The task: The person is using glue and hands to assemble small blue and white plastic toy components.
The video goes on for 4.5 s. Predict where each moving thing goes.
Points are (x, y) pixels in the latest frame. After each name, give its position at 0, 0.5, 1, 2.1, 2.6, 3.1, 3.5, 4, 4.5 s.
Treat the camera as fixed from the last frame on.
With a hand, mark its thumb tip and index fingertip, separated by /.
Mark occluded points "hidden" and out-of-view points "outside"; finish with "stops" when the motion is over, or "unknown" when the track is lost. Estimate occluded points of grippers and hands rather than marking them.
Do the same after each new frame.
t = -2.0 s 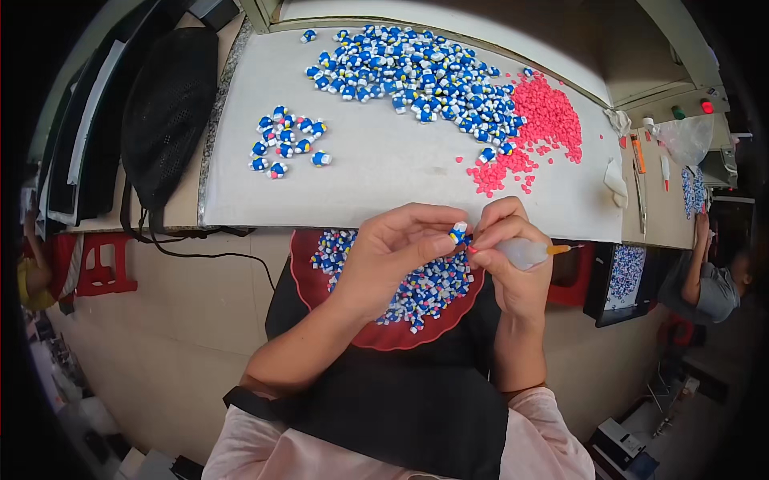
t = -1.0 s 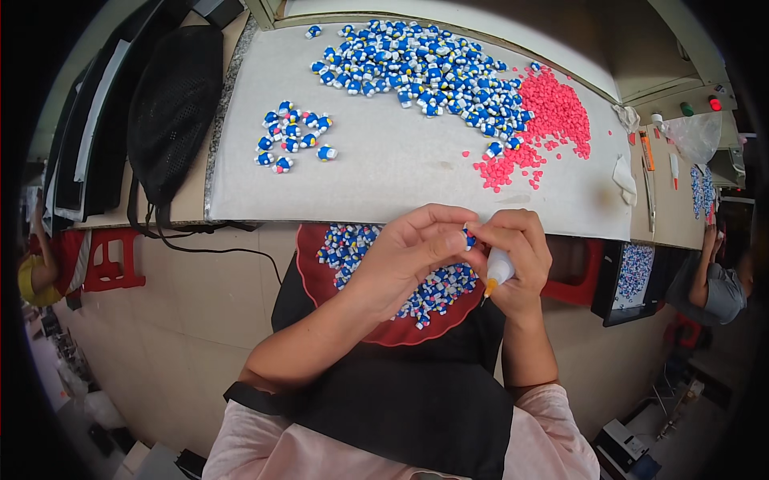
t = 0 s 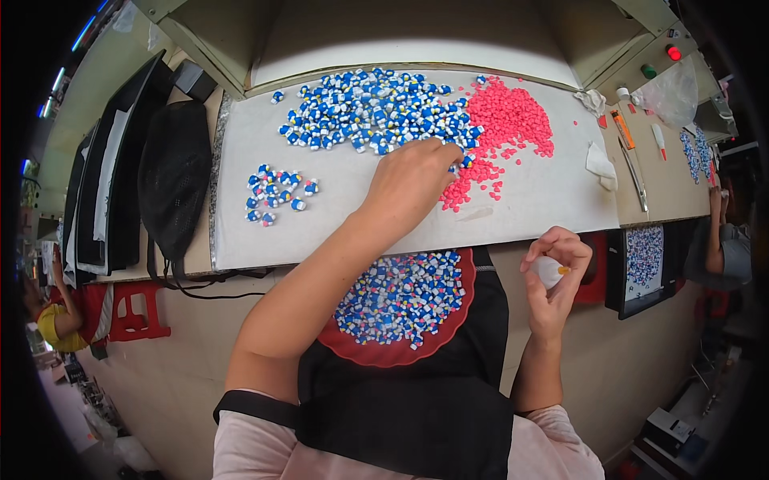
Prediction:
glue bottle with orange nozzle: (548, 271) (538, 253) (553, 265) (491, 315) (547, 217) (513, 198) (541, 214) (492, 250) (479, 255)
blue and white toy figure: (455, 169) (425, 172) (412, 236) (430, 258) (370, 224) (404, 244) (414, 246) (414, 251) (412, 256)
small pink plastic piece: hidden hidden hidden hidden hidden hidden (509, 199) (447, 252) (433, 263)
left hand: (448, 175)/(454, 161) (429, 187)/(433, 164) (414, 249)/(418, 217) (425, 273)/(432, 243) (365, 236)/(367, 206) (399, 253)/(405, 228) (411, 257)/(418, 229) (413, 264)/(421, 235) (414, 268)/(422, 238)
right hand: (529, 270)/(555, 244) (533, 264)/(539, 227) (559, 280)/(571, 250) (458, 333)/(509, 309) (529, 222)/(546, 204) (512, 203)/(512, 189) (508, 203)/(512, 197) (446, 259)/(456, 249) (430, 271)/(437, 259)

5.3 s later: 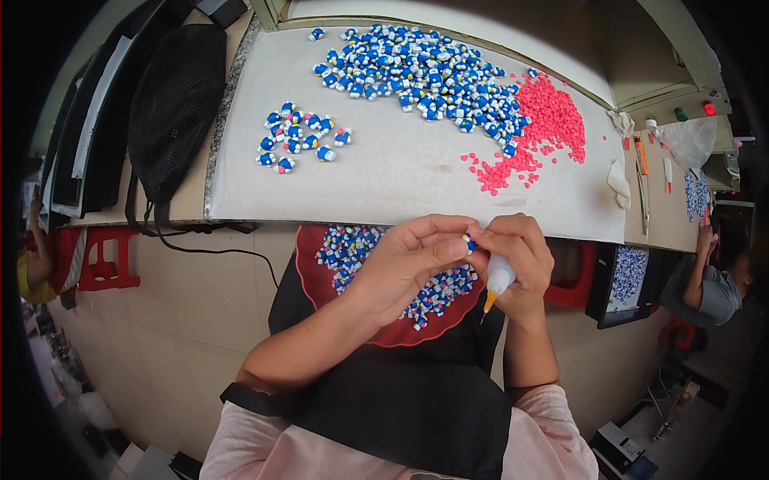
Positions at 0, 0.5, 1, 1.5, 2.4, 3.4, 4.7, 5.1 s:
glue bottle with orange nozzle: (500, 272) (559, 262) (577, 266) (575, 250) (561, 286) (525, 302) (569, 211) (531, 245)
blue and white toy figure: (469, 242) (399, 183) (336, 135) stops
blue and white toy figure: (509, 150) (509, 150) hidden hidden (460, 219) (463, 227) (446, 221) (458, 231)
small pink plastic piece: hidden hidden hidden hidden hidden hidden (535, 190) (481, 244)
left hand: (459, 245)/(472, 226) (354, 153)/(366, 141) (506, 161)/(506, 140) (507, 147)/(518, 136) (450, 219)/(466, 199) (448, 223)/(466, 205) (431, 221)/(447, 201) (446, 234)/(460, 213)
right hand: (463, 249)/(475, 229) (524, 249)/(555, 214) (562, 268)/(590, 244) (564, 258)/(582, 226) (543, 318)/(587, 279) (486, 315)/(548, 299) (531, 200)/(536, 187) (478, 249)/(485, 238)

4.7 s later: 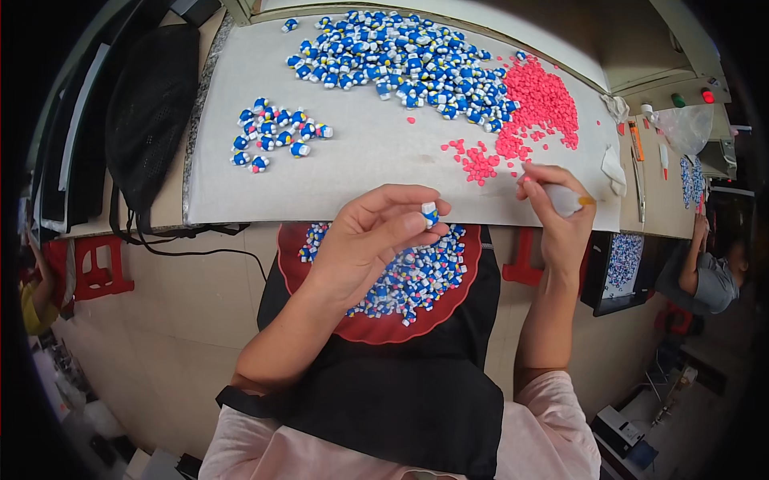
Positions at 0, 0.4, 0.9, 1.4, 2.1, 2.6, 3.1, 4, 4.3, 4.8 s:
glue bottle with orange nozzle: (562, 199) (522, 238) (506, 236) (495, 268) (546, 251) (559, 247) (555, 288) (528, 295) (566, 205) (548, 171)
blue and white toy figure: (429, 215) (441, 226) (447, 237) (454, 238) (347, 142) (345, 139) stops
blue and white toy figure: hidden hidden hidden hidden hidden (412, 106) (450, 228) (445, 231) (391, 192) (424, 212)
small pink plastic piece: (525, 178) (467, 238) (454, 244) hidden hidden hidden hidden hidden hidden hidden
left hand: (412, 215)/(430, 193) (429, 228)/(445, 206) (435, 238)/(451, 216) (442, 238)/(462, 221) (346, 130)/(350, 109) (408, 117)/(419, 98) (443, 236)/(453, 207) (436, 240)/(449, 209) (388, 204)/(399, 167) (415, 222)/(427, 187)
right hand: (522, 188)/(527, 174) (464, 244)/(471, 232) (454, 250)/(462, 230) (446, 250)/(461, 225) (506, 236)/(536, 205) (543, 253)/(567, 221) (534, 312)/(579, 278) (497, 308)/(552, 286) (550, 210)/(566, 190) (534, 166)/(538, 158)

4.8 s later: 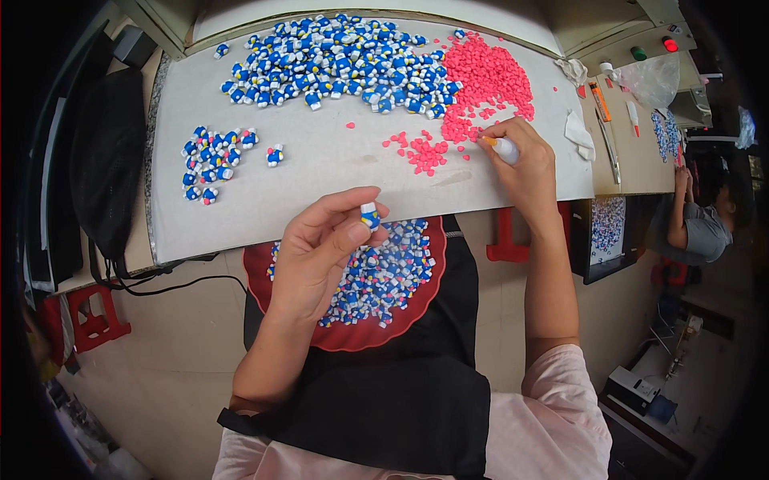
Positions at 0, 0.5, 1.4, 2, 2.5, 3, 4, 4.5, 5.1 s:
glue bottle with orange nozzle: (503, 149) (472, 235) (448, 262) (498, 227) (523, 227) (534, 303) (534, 192) (482, 150) (513, 201)
blue and white toy figure: (370, 216) (399, 237) (398, 221) (272, 157) stops
blue and white toy figure: hidden hidden hidden hidden (345, 119) (426, 222) (356, 197) (361, 205) (401, 222)
small pink plastic piece: hidden (414, 244) (409, 218) hidden hidden hidden hidden hidden hidden
left hand: (360, 228)/(369, 190) (394, 249)/(404, 215) (405, 233)/(413, 202) (302, 117)/(311, 102) (334, 127)/(348, 108) (410, 220)/(431, 196) (336, 200)/(351, 172) (341, 206)/(357, 183) (390, 228)/(402, 199)
right hand: (488, 146)/(491, 137) (418, 245)/(422, 238) (408, 239)/(417, 200) (465, 219)/(489, 186) (509, 244)/(528, 204) (498, 342)/(557, 289) (516, 197)/(531, 175) (470, 143)/(477, 137) (471, 192)/(472, 189)

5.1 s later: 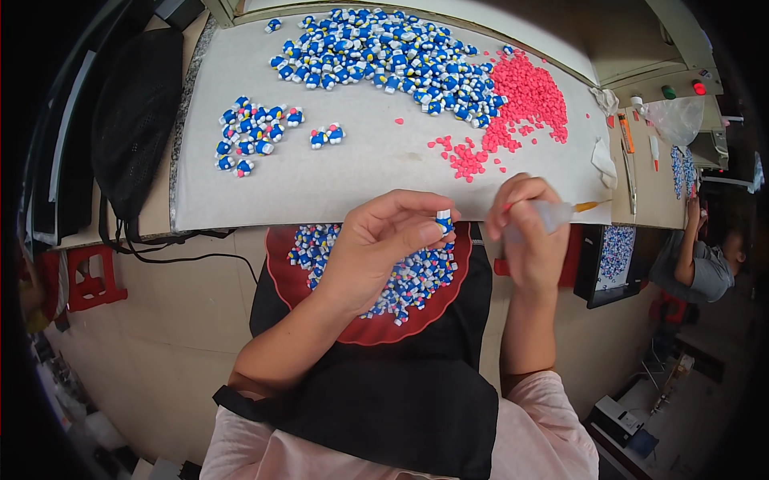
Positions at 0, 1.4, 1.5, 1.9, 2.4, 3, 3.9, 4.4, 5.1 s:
glue bottle with orange nozzle: (548, 216) (525, 238) (530, 240) (536, 239) (537, 234) (539, 229) (540, 307) (533, 304) (543, 179)
blue and white toy figure: hidden hidden hidden hidden hidden hidden (467, 220) (469, 223) (408, 191)
left hand: (432, 226)/(446, 200) (379, 143)/(390, 133) (344, 140)/(351, 132) (299, 82)/(302, 71) (277, 68)/(282, 49) (327, 113)/(332, 96) (458, 222)/(471, 194) (459, 226)/(470, 199) (395, 199)/(409, 168)
right hand: (511, 202)/(511, 199) (479, 225)/(515, 184) (487, 225)/(519, 190) (498, 226)/(546, 193) (521, 237)/(551, 209) (520, 233)/(542, 202) (499, 318)/(561, 303) (495, 312)/(549, 301) (518, 171)/(532, 155)

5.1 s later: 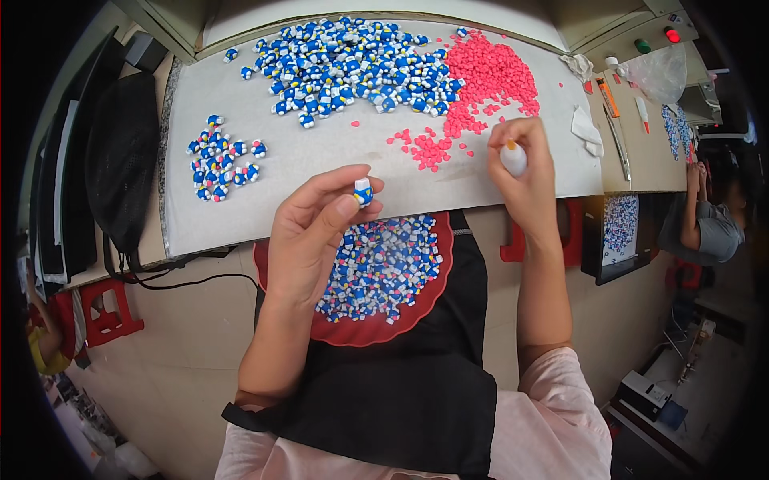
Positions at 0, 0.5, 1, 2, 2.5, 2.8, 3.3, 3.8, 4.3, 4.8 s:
glue bottle with orange nozzle: (513, 157) (476, 142) (471, 138) (495, 188) (481, 214) (472, 213) (457, 246) (452, 224) (462, 104) (500, 145)
blue and white toy figure: (363, 192) (362, 195) (372, 200) (394, 208) (404, 214) (408, 219) (409, 219) (404, 214) hidden hidden
small pink plastic piece: hidden hidden hidden (435, 198) (416, 218) (416, 222) hidden hidden hidden hidden
right hand: (486, 153)/(497, 134) (463, 140)/(460, 126) (459, 138)/(461, 125) (435, 208)/(444, 193) (419, 224)/(423, 209) (420, 229)/(427, 213) (410, 232)/(416, 204) (400, 224)/(415, 189) (430, 103)/(429, 91) (480, 143)/(483, 134)

